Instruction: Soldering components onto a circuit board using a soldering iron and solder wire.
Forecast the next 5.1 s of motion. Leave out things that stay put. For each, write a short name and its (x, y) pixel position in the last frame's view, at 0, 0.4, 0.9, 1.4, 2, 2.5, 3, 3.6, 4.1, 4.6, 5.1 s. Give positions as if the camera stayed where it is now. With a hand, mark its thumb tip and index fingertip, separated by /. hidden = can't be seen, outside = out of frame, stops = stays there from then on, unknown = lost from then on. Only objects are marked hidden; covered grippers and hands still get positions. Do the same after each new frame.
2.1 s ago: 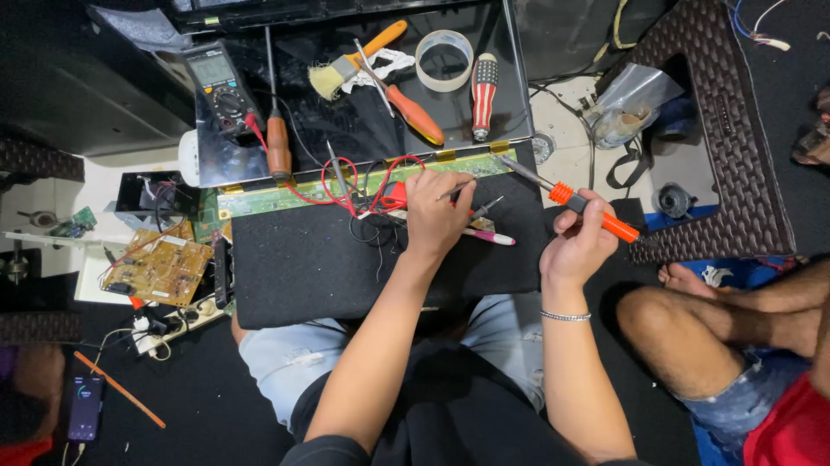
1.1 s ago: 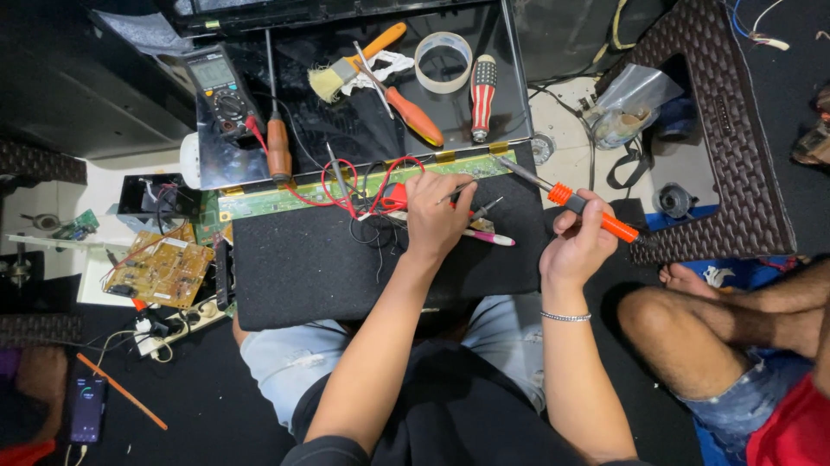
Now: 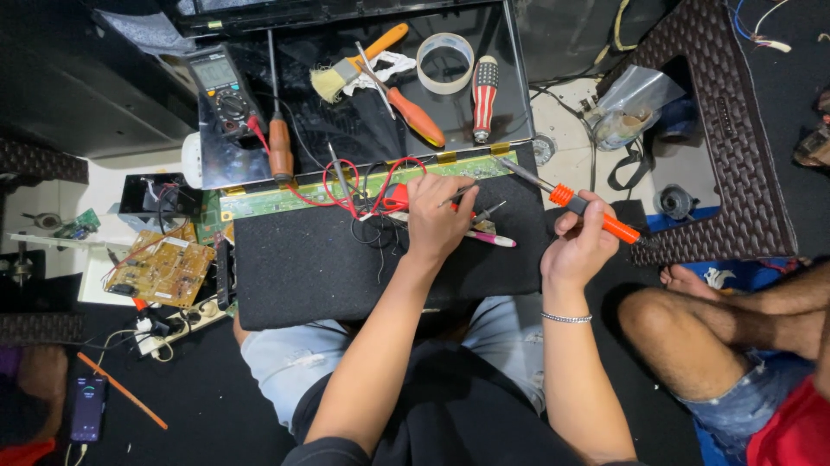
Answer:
orange-handled soldering iron: (572, 201) (571, 201) (572, 202) (565, 177) stops
right hand: (601, 201)/(587, 191) (601, 202)/(587, 192) (598, 193)/(586, 191) (582, 164)/(575, 165) (577, 161)/(569, 163) stops

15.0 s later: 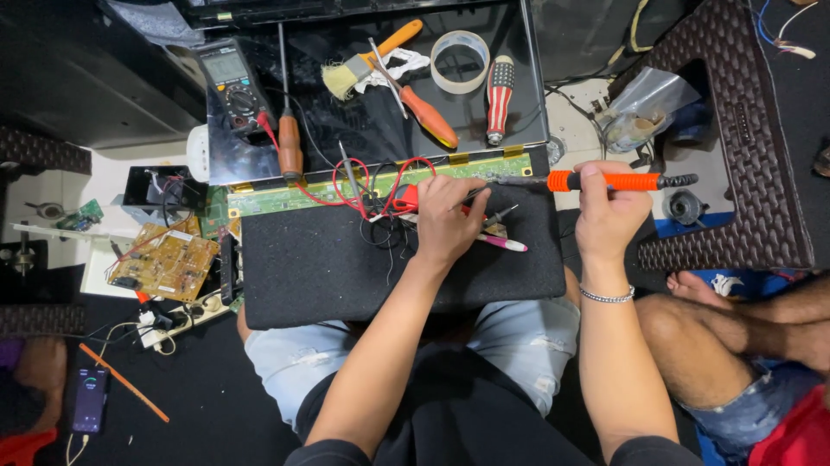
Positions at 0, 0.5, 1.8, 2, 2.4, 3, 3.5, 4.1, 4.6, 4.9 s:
orange-handled soldering iron: (575, 181) (572, 184) (579, 168) (577, 162) (577, 165) (590, 159) stops
dark metal tweezers: (472, 195) (472, 197) (312, 248) (310, 246) (312, 244) (346, 224) (343, 227) (339, 232) (353, 237) (390, 243)
red utility knife: (410, 198) (410, 198) (410, 198) (410, 198) (410, 198) (410, 198) (410, 198) (493, 167) (620, 153) (599, 181)
left hand: (491, 191)/(485, 184) (489, 191)/(485, 184) (336, 231)/(326, 229) (335, 230)/(324, 228) (338, 229)/(328, 227) (381, 205)/(373, 200) (379, 208)/(367, 201) (374, 211)/(362, 208) (383, 220)/(372, 213) (414, 223)/(410, 213)
right hand: (589, 168)/(582, 171) (587, 170)/(580, 172) (597, 164)/(583, 170) (596, 159)/(584, 162) (590, 161)/(586, 166) (622, 189)/(622, 181) (473, 234)/(477, 222) (508, 185)/(513, 173) (571, 144)/(569, 158) (541, 174)/(545, 175)

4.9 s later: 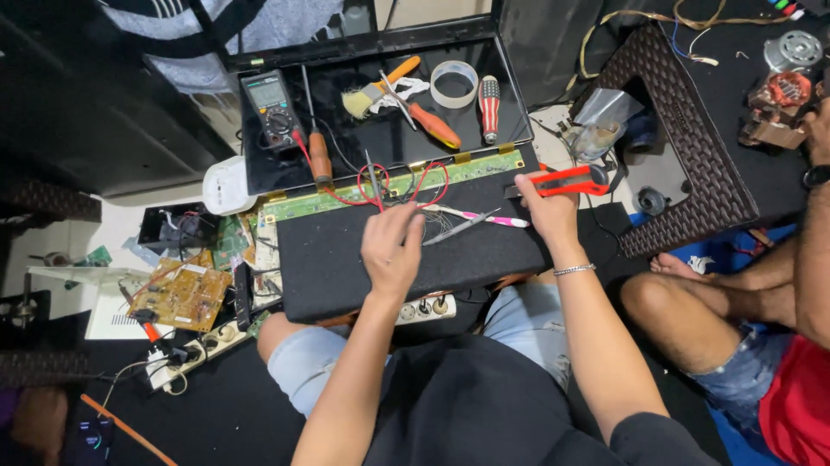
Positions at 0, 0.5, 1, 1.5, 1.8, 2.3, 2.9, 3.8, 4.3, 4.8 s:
dark metal tweezers: (405, 233) (468, 199) stops
red utility knife: (565, 181) (542, 183) (533, 189) stops
left hand: (424, 215)/(421, 205) (480, 191)/(478, 175) stops
right hand: (518, 179)/(522, 181) (500, 176)/(502, 166) (497, 175)/(498, 163) (498, 174)/(498, 166) (498, 176)/(497, 168) (495, 175)/(496, 167) (500, 173)/(500, 167) (501, 172)/(501, 166) (500, 173)/(500, 164) (493, 177)/(493, 167)

